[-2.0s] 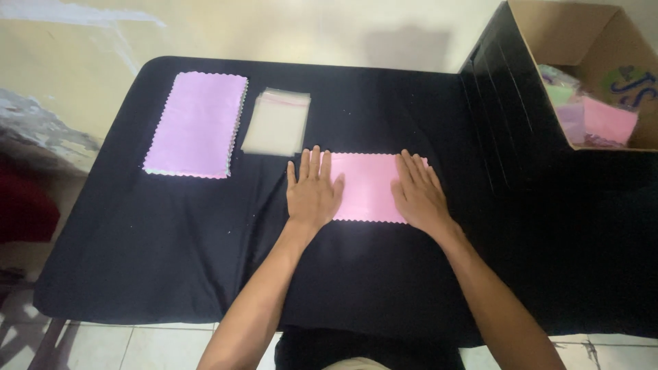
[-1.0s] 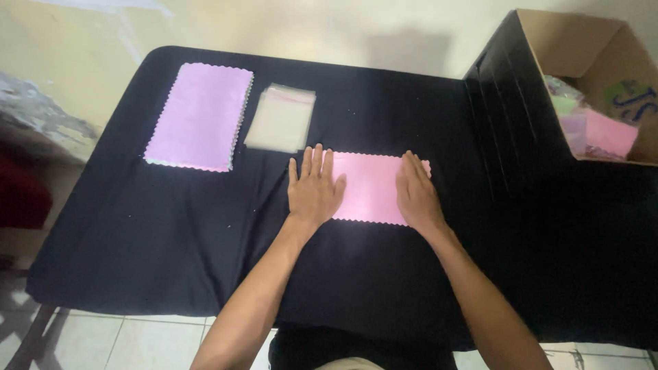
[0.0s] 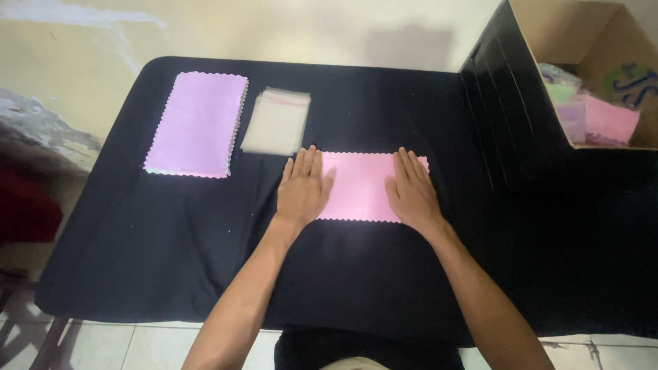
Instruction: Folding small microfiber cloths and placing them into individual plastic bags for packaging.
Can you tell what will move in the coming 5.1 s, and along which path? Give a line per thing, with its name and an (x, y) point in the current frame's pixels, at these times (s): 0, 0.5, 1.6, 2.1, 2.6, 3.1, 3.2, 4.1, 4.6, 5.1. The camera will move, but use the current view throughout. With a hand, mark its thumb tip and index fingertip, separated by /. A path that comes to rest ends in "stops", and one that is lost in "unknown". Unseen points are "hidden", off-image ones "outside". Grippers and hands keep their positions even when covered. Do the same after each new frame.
left hand: (334, 174)/(319, 154) (321, 151)/(319, 145) (347, 182)/(346, 157) (353, 190)/(343, 161) (357, 185)/(342, 161) (410, 171)/(390, 152) (427, 169)/(408, 152) (355, 173)/(339, 153) (342, 175)/(325, 153) (343, 175)/(324, 154)
right hand: (388, 181)/(395, 157) (406, 153)/(404, 149) (348, 166)/(343, 146) (345, 177)/(344, 158) (388, 178)/(391, 155) (393, 181)/(400, 155) (396, 183)/(398, 153) (395, 178)/(400, 154) (407, 171)/(408, 145) (415, 176)/(422, 147)

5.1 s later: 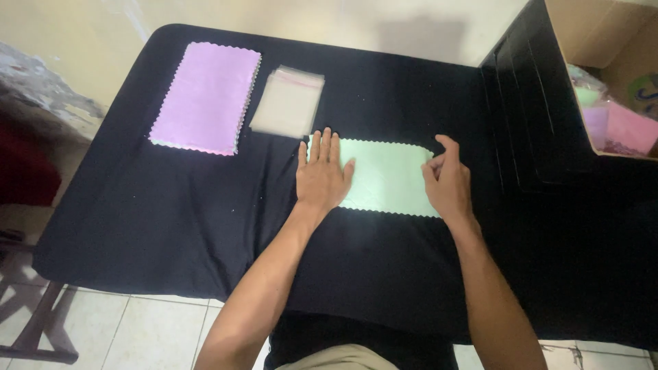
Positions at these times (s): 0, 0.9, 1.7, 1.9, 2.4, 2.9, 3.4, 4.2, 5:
pink and green microfiber cloths: (371, 177) (358, 176) (356, 174) (356, 174) (356, 174) (352, 174) (348, 173) (348, 172) (355, 176)
left hand: (353, 162)/(335, 138) (367, 154)/(381, 142) (357, 157)/(373, 146) (358, 156)/(368, 141) (357, 157)/(364, 142) (367, 169)/(371, 160) (379, 180)/(380, 167) (410, 244)/(395, 201) (391, 145)/(404, 145)
right hand: (427, 169)/(437, 139) (378, 183)/(390, 144) (364, 207)/(363, 203) (366, 209)/(366, 207) (366, 203)/(369, 209) (367, 204)/(369, 207) (393, 166)/(387, 172) (378, 169)/(360, 152) (395, 186)/(369, 164)

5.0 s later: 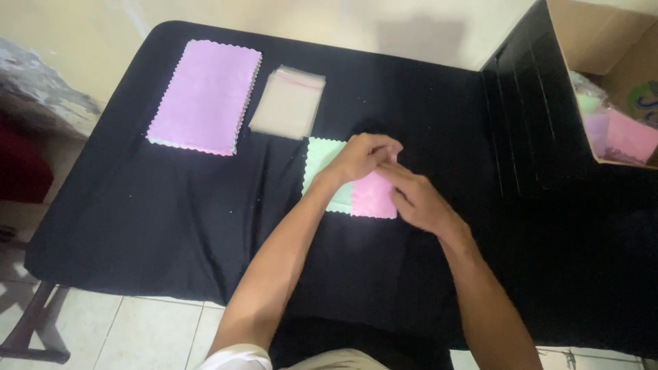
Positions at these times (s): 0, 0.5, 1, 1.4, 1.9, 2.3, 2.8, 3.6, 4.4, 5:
pink and green microfiber cloths: (355, 180) (351, 181) (349, 182) (350, 176) (351, 177) (363, 175) (371, 182) stops
left hand: (391, 149)/(404, 149) (391, 164)/(400, 157) (390, 164)/(399, 154) (334, 141)/(344, 139) (315, 146)/(322, 136) (341, 129)/(345, 117) (375, 148)/(384, 140) (380, 145)/(388, 132) (406, 242)/(388, 212) (410, 246)/(389, 202)
right hand: (395, 191)/(369, 169) (380, 231)/(358, 192) (381, 266)/(353, 216) (335, 206)/(326, 196) (306, 216)/(314, 200) (347, 194)/(344, 177) (386, 207)/(372, 203) (385, 210)/(377, 210) (366, 196)/(345, 182) (374, 166)/(349, 149)

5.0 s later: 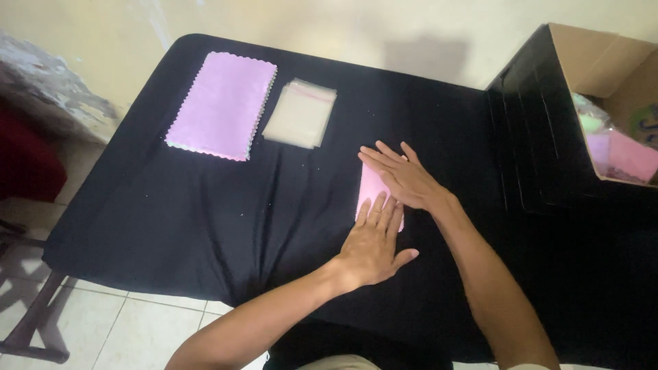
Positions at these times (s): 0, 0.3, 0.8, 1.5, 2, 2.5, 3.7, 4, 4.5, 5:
pink and green microfiber cloths: (379, 192) (379, 192) (382, 189) (384, 197) (384, 194) (387, 193) (388, 191) (387, 204) (387, 207) (382, 211)
left hand: (418, 252)/(399, 209) (416, 238)/(399, 204) (395, 140)/(401, 164) (399, 179)/(406, 171) (399, 190)/(407, 191) (393, 167)/(401, 156) (378, 182)/(376, 170) (374, 187)/(387, 182) (368, 199)/(377, 205) (368, 227)/(374, 186)
right hand: (384, 174)/(360, 157) (387, 165)/(364, 144) (384, 215)/(360, 194) (377, 268)/(352, 232) (396, 217)/(404, 222) (403, 207)/(409, 210) (400, 188)/(397, 166) (405, 197)/(400, 182) (408, 208)/(398, 200) (372, 222)/(376, 190)

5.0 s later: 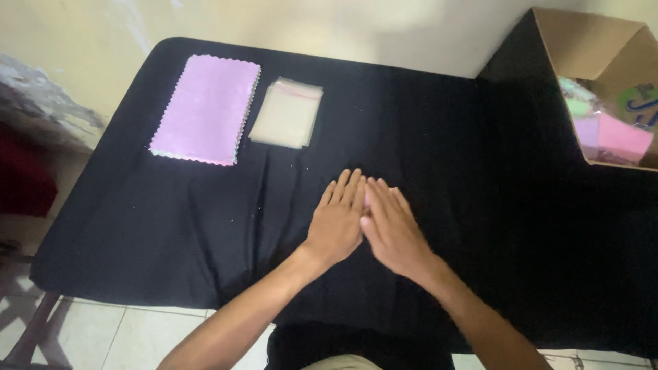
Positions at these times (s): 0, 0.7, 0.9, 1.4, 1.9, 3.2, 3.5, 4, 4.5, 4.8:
clear plastic bag: hidden hidden hidden hidden (282, 111) (358, 144) (343, 138) (329, 144) (356, 122) (376, 120)
left hand: (359, 223)/(362, 182) (368, 215)/(358, 185) (367, 220)/(358, 189) (372, 184)/(363, 154) (371, 175)/(358, 154) (349, 151)/(350, 148) (344, 144)/(337, 147) (333, 137)/(322, 154) (303, 124)/(322, 132) (338, 137)/(345, 141)
right hand: (362, 219)/(364, 186) (386, 224)/(380, 191) (384, 228)/(378, 195) (336, 153)/(329, 125) (274, 145)/(280, 129) (379, 138)/(388, 105) (353, 162)/(371, 116) (340, 167)/(334, 146) (379, 138)/(381, 132) (386, 137)/(383, 139)

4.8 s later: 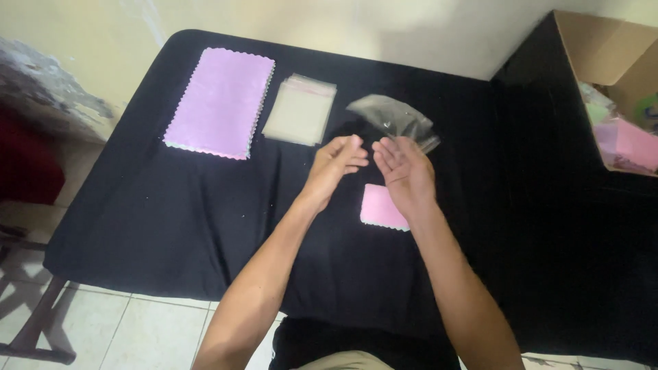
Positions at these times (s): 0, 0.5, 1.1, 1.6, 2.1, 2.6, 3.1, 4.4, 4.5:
pink and green microfiber cloths: (386, 207) (386, 207) (386, 207) (386, 207) (386, 207) (386, 207) (386, 207) (371, 170) (367, 168)
clear plastic bag: (394, 121) (358, 147) (338, 153) (327, 149) (324, 146) (326, 151) (330, 150) stops
left hand: (356, 137)/(361, 142) (337, 131)/(339, 104) (303, 119)/(319, 103) (305, 120)/(316, 94) (282, 110)/(308, 96) (298, 110)/(312, 98) (294, 110)/(303, 97) (297, 114)/(311, 111) (297, 113)/(313, 109)
right hand: (403, 139)/(399, 141) (352, 165)/(353, 169) (357, 164)/(345, 151) (360, 175)/(344, 141) (350, 185)/(324, 160) (351, 185)/(328, 154) (384, 162)/(369, 148) (373, 175)/(372, 174) (370, 173)/(368, 175)

